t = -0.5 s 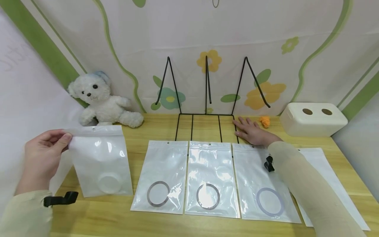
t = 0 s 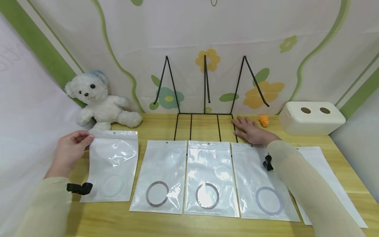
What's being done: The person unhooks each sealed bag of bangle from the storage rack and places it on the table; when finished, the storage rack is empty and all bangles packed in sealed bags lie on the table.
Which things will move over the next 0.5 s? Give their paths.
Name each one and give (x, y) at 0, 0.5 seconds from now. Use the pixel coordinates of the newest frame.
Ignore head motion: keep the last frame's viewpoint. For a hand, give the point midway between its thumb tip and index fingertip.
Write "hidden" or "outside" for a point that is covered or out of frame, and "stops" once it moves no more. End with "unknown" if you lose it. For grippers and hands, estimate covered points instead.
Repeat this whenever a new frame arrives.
left hand: (91, 136) (101, 140)

